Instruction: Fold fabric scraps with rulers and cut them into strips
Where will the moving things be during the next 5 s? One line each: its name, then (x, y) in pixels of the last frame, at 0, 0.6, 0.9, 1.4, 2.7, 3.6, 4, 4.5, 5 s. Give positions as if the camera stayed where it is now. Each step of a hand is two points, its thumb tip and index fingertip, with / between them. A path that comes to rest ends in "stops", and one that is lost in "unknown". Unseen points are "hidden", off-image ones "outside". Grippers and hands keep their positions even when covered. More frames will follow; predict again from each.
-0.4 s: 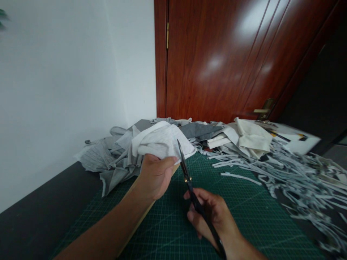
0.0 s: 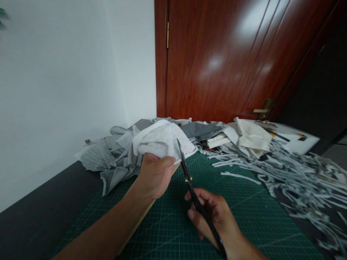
white fabric piece: (165, 141) (167, 142) (168, 143) (168, 145) (171, 148) (173, 149) (172, 149) (172, 149) (174, 152)
left hand: (181, 157)/(172, 135) (184, 159)/(174, 135) (185, 160)/(174, 136) (185, 161)/(176, 137) (176, 151)/(167, 125) (180, 156)/(172, 128) (179, 156)/(173, 129) (179, 157)/(173, 128) (181, 161)/(175, 133)
right hand: (184, 213)/(183, 206) (181, 217)/(185, 206) (181, 213)/(185, 204) (180, 214)/(185, 204) (182, 223)/(184, 206) (184, 225)/(184, 208) (182, 220)/(184, 209) (178, 223)/(184, 208) (180, 220)/(184, 207)

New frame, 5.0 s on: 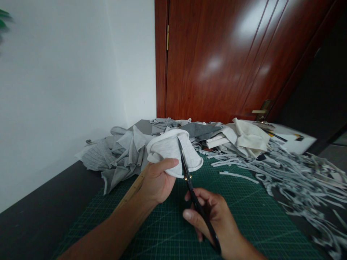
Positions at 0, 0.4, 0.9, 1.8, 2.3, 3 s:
black scissors: (189, 182) (189, 182) (192, 182) (194, 173) (194, 176) (191, 178)
white fabric piece: (173, 151) (174, 152) (179, 157) (183, 151) (185, 157) (177, 157)
left hand: (180, 159)/(175, 132) (181, 161)/(177, 134) (169, 202)/(181, 188) (182, 133)/(177, 136) (186, 140)/(181, 145) (173, 143)/(171, 136)
right hand: (179, 216)/(184, 204) (180, 215)/(184, 202) (181, 207)/(186, 199) (187, 195)/(189, 192) (186, 197)/(189, 194) (184, 204)/(187, 199)

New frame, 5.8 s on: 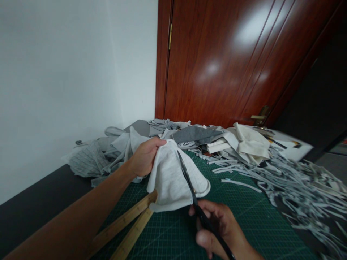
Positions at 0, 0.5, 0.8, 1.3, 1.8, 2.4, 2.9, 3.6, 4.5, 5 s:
right hand: (197, 242)/(189, 219) (193, 242)/(189, 221) (189, 245)/(188, 224) (194, 247)/(189, 221) (191, 243)/(189, 220) (189, 245)/(190, 223) (191, 233)/(189, 218) (192, 230)/(190, 215) (189, 243)/(189, 224) (194, 237)/(190, 219)

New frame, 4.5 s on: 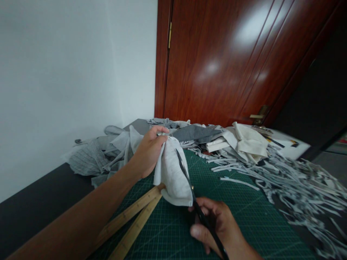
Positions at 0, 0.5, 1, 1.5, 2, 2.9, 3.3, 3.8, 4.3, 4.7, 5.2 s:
black scissors: (193, 194) (194, 191) (193, 191) (192, 191) (194, 191) (196, 182) (196, 180) (196, 180) (197, 181) stops
white fabric piece: (173, 172) (174, 175) (174, 177) (175, 177) (175, 176) (182, 180) (182, 181) (183, 181) stops
left hand: (169, 138)/(170, 134) (177, 139)/(178, 132) (180, 137)/(176, 143) (178, 140)/(178, 138) (180, 148)/(184, 140) (188, 159)/(189, 135) (190, 160)/(191, 136) (190, 160)/(190, 135) (191, 159)/(190, 133) (192, 162)/(191, 135) (194, 164)/(189, 132)
right hand: (188, 238)/(188, 220) (193, 233)/(189, 215) (193, 233)/(188, 214) (192, 234)/(188, 216) (192, 237)/(188, 217) (195, 233)/(190, 217) (194, 231)/(188, 214) (191, 229)/(189, 214) (188, 231)/(186, 211) (192, 233)/(188, 207) (191, 232)/(188, 208)

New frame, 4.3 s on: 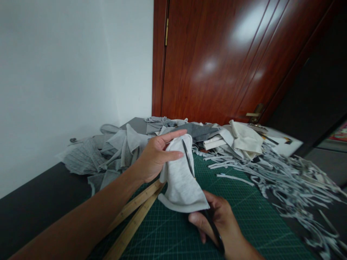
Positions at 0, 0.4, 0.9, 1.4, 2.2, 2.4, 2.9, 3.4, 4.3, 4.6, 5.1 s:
black scissors: (194, 178) (196, 179) (195, 178) (197, 179) (196, 179) (196, 179) (219, 173) (256, 189) (260, 191) stops
white fabric piece: (181, 178) (182, 178) (182, 179) (184, 181) (183, 181) (184, 181) (207, 185) (207, 185) (222, 185) (246, 189) (215, 228)
white fabric offcut: hidden hidden hidden hidden hidden hidden (172, 161) (156, 150) stops
left hand: (188, 157)/(187, 132) (189, 159)/(188, 133) (191, 161)/(186, 130) (193, 163)/(187, 135) (192, 163)/(188, 136) (192, 164)/(189, 137) (180, 145)/(178, 129) (167, 161)/(168, 146) (192, 221)/(198, 191) (206, 180)/(206, 180) (179, 205)/(186, 174)
right hand: (186, 227)/(183, 208) (189, 228)/(186, 204) (188, 227)/(186, 204) (190, 223)/(187, 206) (185, 223)/(186, 208) (187, 223)/(185, 206) (208, 191)/(209, 177) (260, 200)/(254, 184) (225, 199)/(214, 188) (214, 173)/(213, 176) (210, 193)/(202, 184)

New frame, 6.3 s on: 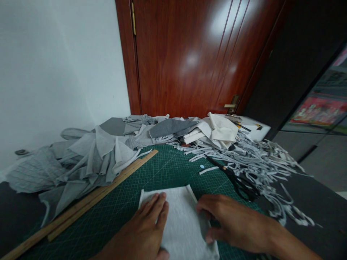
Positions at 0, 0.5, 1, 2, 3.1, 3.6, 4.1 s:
white fabric piece: (182, 222) (169, 197) (151, 200) (151, 226) (150, 230) (163, 230) (166, 229)
wooden ruler: (65, 218) (65, 218) (65, 218) (65, 218) (47, 246) (136, 241) (139, 242)
left hand: (155, 254)/(171, 207) (194, 226)/(205, 203) (199, 208)/(202, 185) outside/(150, 198) (102, 197)/(108, 185) (147, 200)/(137, 191) (145, 208)/(135, 190)
right hand: (210, 242)/(202, 224) (194, 228)/(179, 200) (173, 196)/(172, 186) (140, 250)/(138, 230) outside/(135, 197) outside/(130, 202) outside/(144, 188)

